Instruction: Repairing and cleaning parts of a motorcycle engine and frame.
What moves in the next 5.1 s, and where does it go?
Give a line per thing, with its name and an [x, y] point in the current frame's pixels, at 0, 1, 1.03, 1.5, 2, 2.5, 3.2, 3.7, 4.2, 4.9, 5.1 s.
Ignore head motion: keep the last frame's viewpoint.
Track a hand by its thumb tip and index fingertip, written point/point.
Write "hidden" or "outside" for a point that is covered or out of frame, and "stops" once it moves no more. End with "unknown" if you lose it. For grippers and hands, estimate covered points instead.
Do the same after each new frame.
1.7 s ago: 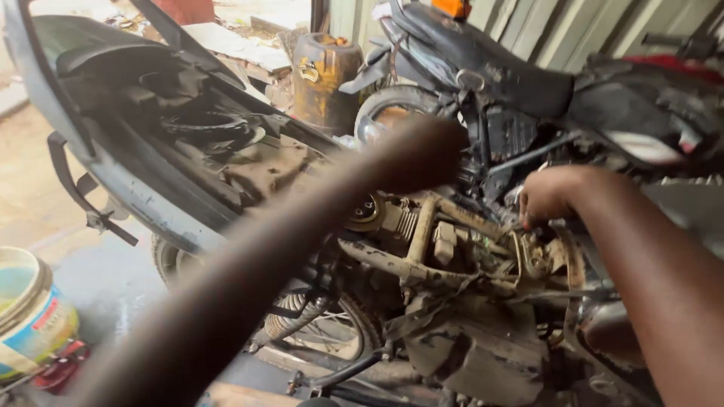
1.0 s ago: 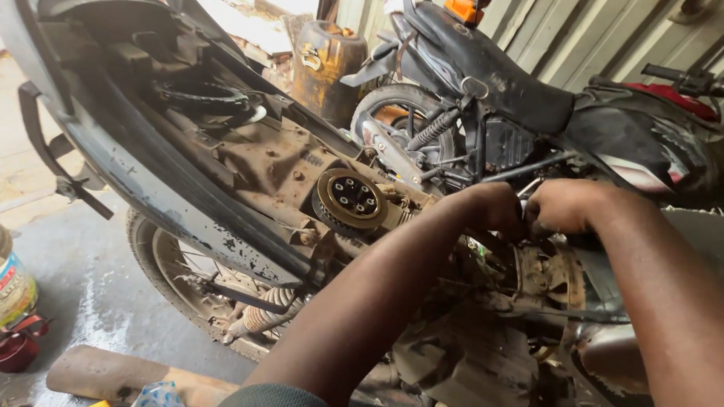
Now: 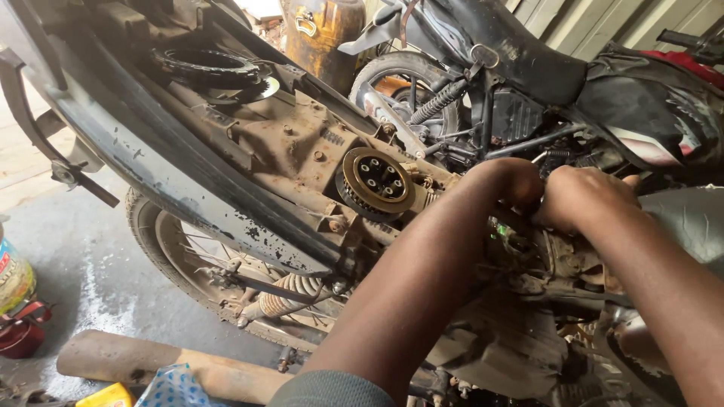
left hand: [546, 242]/[551, 240] [520, 230]/[517, 217] [523, 233]/[520, 218] [521, 236]/[524, 225] [530, 230]/[534, 217] [533, 239]/[540, 224] [531, 225]/[532, 222] [522, 228]/[527, 223] [524, 233]/[533, 225] [525, 223]/[530, 223] [523, 233]/[530, 225]
right hand: [531, 225]/[558, 209] [547, 226]/[567, 214] [549, 225]/[565, 210] [550, 221]/[553, 211] [546, 230]/[553, 216] [556, 230]/[557, 218] [553, 230]/[557, 215] [553, 230]/[558, 216] [562, 229]/[560, 213] [563, 221]/[565, 209] [557, 212]/[561, 198]

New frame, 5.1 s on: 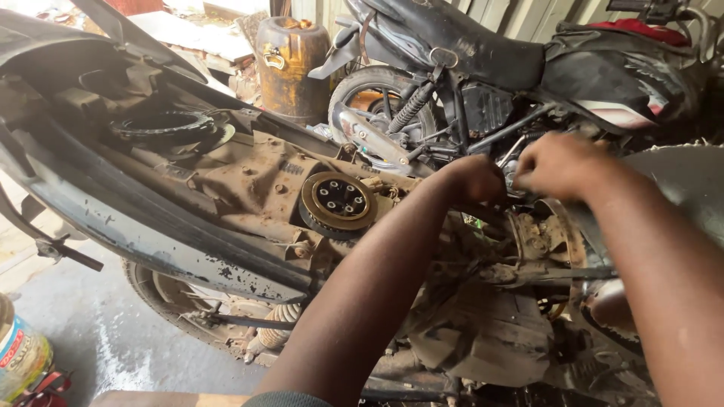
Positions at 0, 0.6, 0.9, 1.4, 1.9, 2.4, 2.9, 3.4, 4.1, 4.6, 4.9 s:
left hand: [493, 217]/[499, 208] [501, 184]/[483, 182] [505, 190]/[500, 182] [506, 214]/[501, 199] [519, 212]/[492, 201] [501, 214]/[492, 207] [491, 211]/[494, 203] [500, 199]/[492, 198] [500, 216]/[499, 206] stops
right hand: [516, 192]/[518, 178] [518, 178]/[519, 169] [525, 196]/[517, 186] [525, 195]/[510, 188] [526, 198]/[517, 191] [523, 193]/[511, 186] [517, 202]/[511, 189] [502, 206]/[506, 186] [514, 204]/[517, 195] [516, 206]/[520, 195] [512, 205]/[514, 189]

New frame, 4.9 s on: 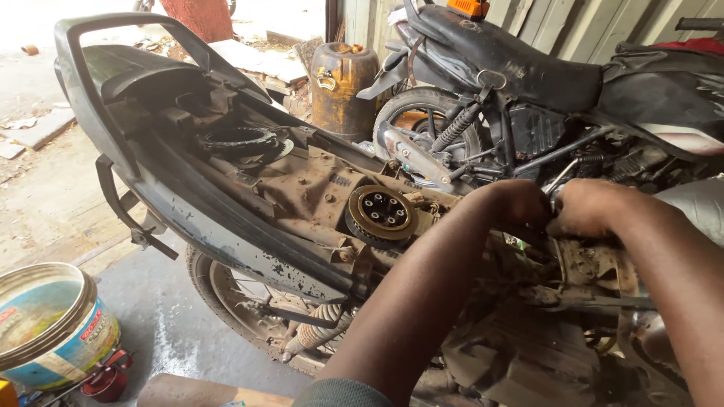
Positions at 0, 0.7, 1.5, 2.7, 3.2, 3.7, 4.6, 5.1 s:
left hand: [541, 243]/[543, 232] [543, 246]/[541, 231] [541, 246]/[540, 232] [538, 240]/[548, 228] [537, 212]/[529, 204] [499, 169]/[505, 163] [552, 217]/[544, 209] [542, 237]/[534, 225]
right hand: [553, 235]/[556, 219] [559, 231]/[557, 217] [561, 231]/[561, 223] [577, 228]/[563, 218] [580, 220]/[562, 213] [553, 221]/[562, 215] [565, 222]/[565, 210] [556, 217]/[559, 208]

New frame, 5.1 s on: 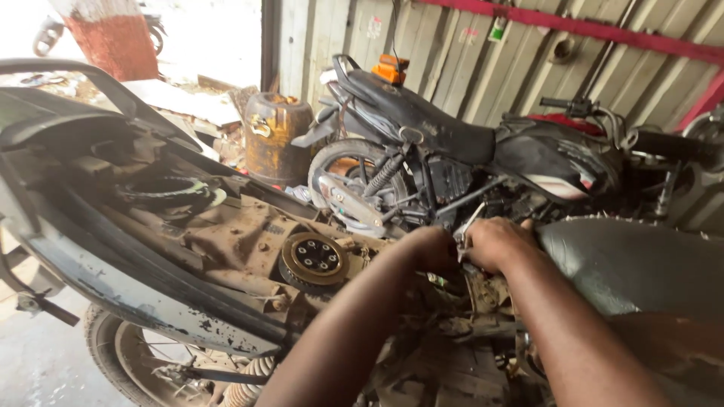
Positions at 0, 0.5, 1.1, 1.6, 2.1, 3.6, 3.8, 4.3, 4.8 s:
dirty greenish-beige cloth rag: hidden hidden hidden hidden hidden [492, 172] [480, 210] [452, 300] [421, 403]
left hand: [458, 273]/[452, 262] [461, 270]/[466, 259] [458, 268]/[462, 265] [459, 280]/[466, 273] [459, 280]/[455, 269] [439, 231]/[436, 225] [403, 223]/[397, 224] [365, 252]/[358, 236] [423, 366]/[429, 333]
right hand: [465, 255]/[467, 247] [481, 250]/[472, 241] [473, 249]/[470, 243] [472, 249]/[468, 246] [465, 246]/[470, 242] [505, 179]/[510, 175] [428, 260]/[458, 222] unknown

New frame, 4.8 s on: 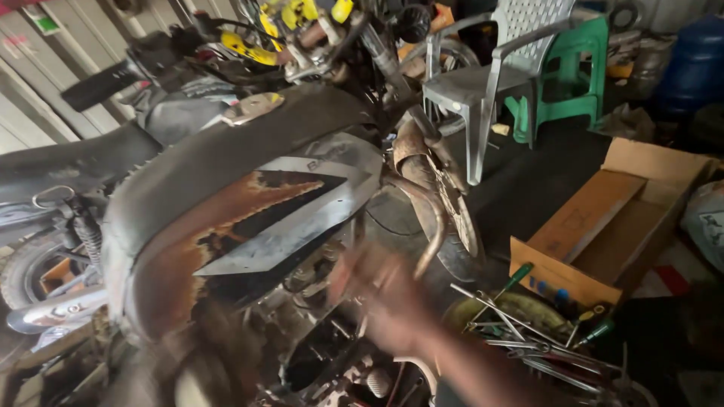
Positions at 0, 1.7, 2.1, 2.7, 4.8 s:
dirty greenish-beige cloth rag: [204, 379] [248, 140] [246, 119] [242, 90] hidden
left hand: [178, 356]/[140, 338] [253, 120]/[241, 109] [256, 99]/[229, 81] [265, 115]/[232, 97] unknown
right hand: [334, 292]/[336, 285] [404, 168]/[411, 165] [408, 170]/[415, 161] [402, 195]/[417, 199] [384, 174]/[389, 156]

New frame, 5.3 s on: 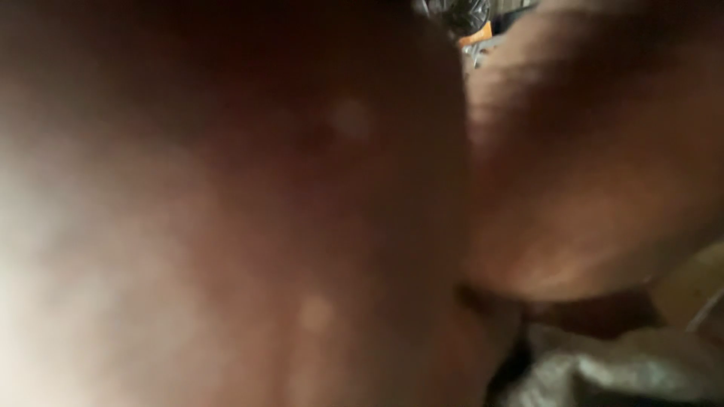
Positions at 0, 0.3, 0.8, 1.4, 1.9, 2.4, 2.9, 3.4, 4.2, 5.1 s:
dirty greenish-beige cloth rag: hidden hidden [435, 372] [481, 319] [459, 351] [465, 269] [462, 277] [455, 275] [446, 289] [469, 329]
right hand: [427, 250]/[432, 234] [427, 265]/[433, 250] [417, 194]/[425, 186] [414, 185]/[425, 188] [426, 178]/[426, 179] [423, 184]/[428, 184] [436, 191]/[429, 183] [443, 195]/[435, 196] [435, 207]/[439, 193] [435, 189]/[433, 190]

